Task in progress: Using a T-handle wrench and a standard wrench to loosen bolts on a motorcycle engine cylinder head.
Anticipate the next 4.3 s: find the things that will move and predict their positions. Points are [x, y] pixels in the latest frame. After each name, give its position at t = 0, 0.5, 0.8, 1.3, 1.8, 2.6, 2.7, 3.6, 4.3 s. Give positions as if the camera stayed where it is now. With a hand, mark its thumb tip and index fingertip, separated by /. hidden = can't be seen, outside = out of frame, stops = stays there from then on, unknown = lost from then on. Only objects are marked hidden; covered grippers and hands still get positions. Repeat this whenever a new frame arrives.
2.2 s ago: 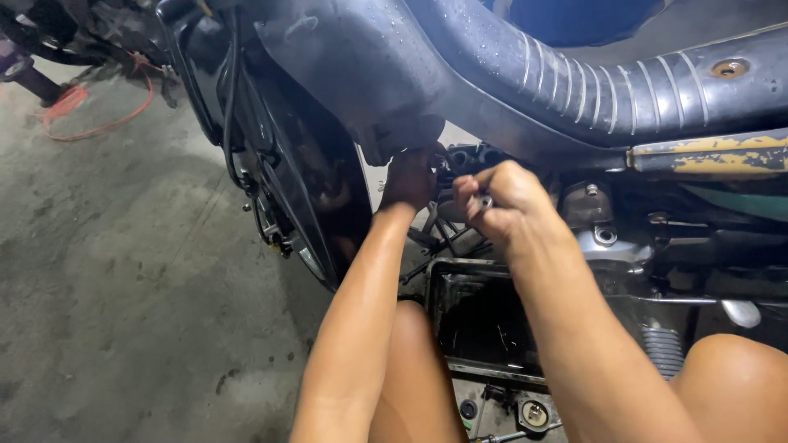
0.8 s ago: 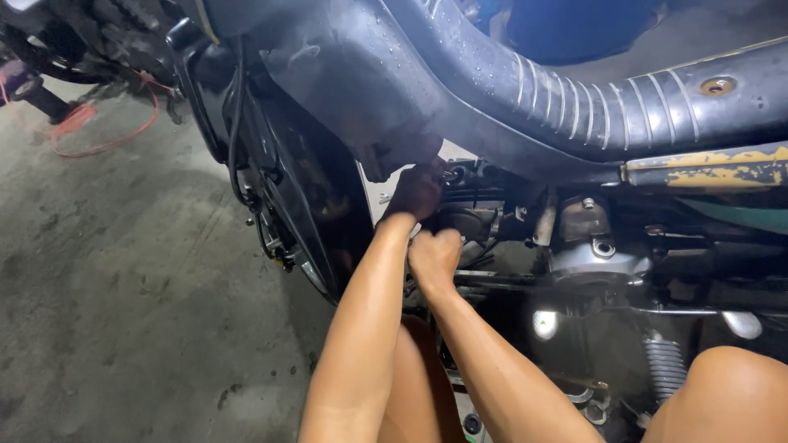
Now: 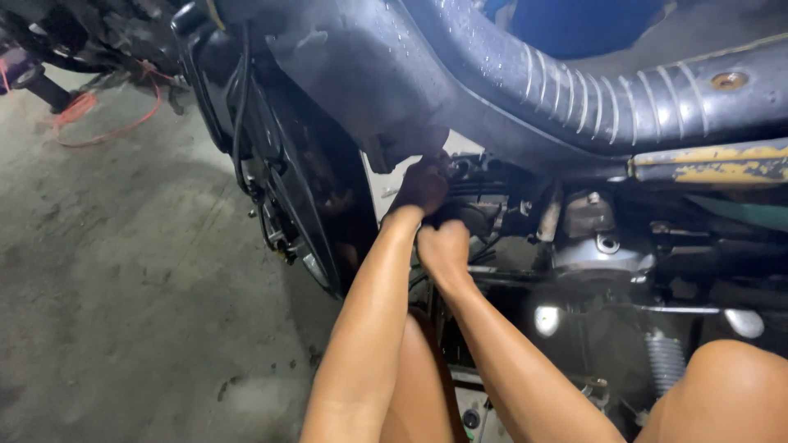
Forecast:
silver offset ring wrench: hidden hidden hidden hidden hidden hidden hidden outside [757, 227]
small steel T-handle wrench: hidden hidden [451, 169] [452, 173] [452, 173] hidden hidden outside outside
left hand: [445, 172]/[446, 168] [454, 174]/[451, 170] [455, 167]/[451, 160] [456, 165]/[453, 168] [451, 165]/[455, 163] [440, 163]/[435, 163] [435, 162]/[426, 173] [446, 173]/[449, 175] [460, 167]/[461, 168]
right hand: [428, 229]/[428, 237] [447, 197]/[457, 203] [439, 212]/[445, 225] [446, 213]/[442, 215] [443, 218]/[441, 223] [441, 233]/[446, 239] [421, 230]/[427, 242] outside/[779, 200] [767, 199]/[752, 187]

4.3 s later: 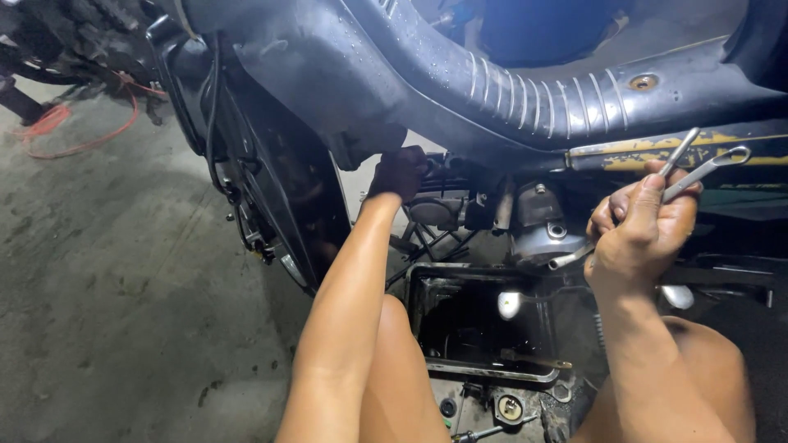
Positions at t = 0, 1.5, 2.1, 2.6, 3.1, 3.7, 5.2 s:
silver offset ring wrench: [655, 202] [446, 210] [449, 216] [459, 214] stops
small steel T-handle wrench: [676, 156] hidden [442, 205] stops
left hand: [424, 166]/[426, 167] [426, 159]/[429, 161] [422, 209]/[421, 200] [427, 222]/[421, 208] [429, 222]/[425, 207] [426, 223]/[418, 200] [415, 199]/[415, 193]
right hand: [660, 178]/[650, 169] [446, 219]/[453, 225] [445, 225]/[453, 225] [453, 223]/[463, 217] stops

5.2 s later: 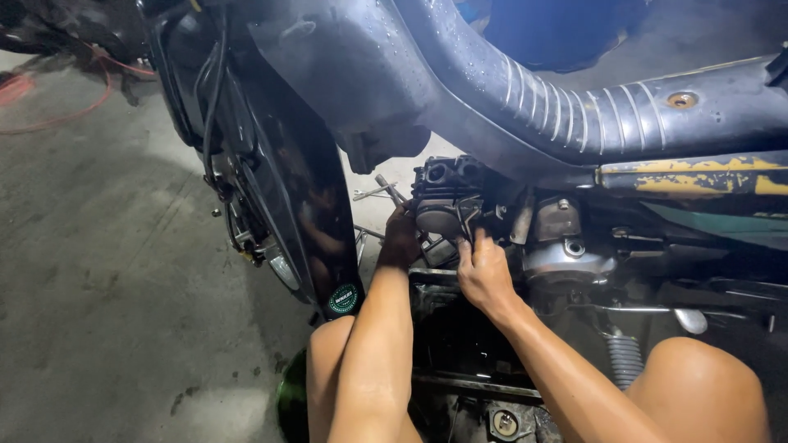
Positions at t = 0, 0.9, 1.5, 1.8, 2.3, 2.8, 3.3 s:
silver offset ring wrench: [469, 229] [429, 278] [425, 284] [422, 292] [420, 281] hidden hidden
small steel T-handle wrench: [459, 215] [411, 262] [410, 268] [416, 272] [417, 285] hidden hidden
left hand: [421, 206]/[420, 199] [405, 268]/[410, 263] [402, 273]/[409, 267] [408, 270]/[415, 266] [398, 249]/[403, 247] [420, 220]/[420, 206] [414, 210]/[426, 217]
right hand: [464, 241]/[473, 234] [416, 281]/[415, 293] [416, 293]/[413, 286] [414, 301]/[413, 286] [431, 294]/[424, 282] [414, 264]/[426, 258] [424, 264]/[412, 251]

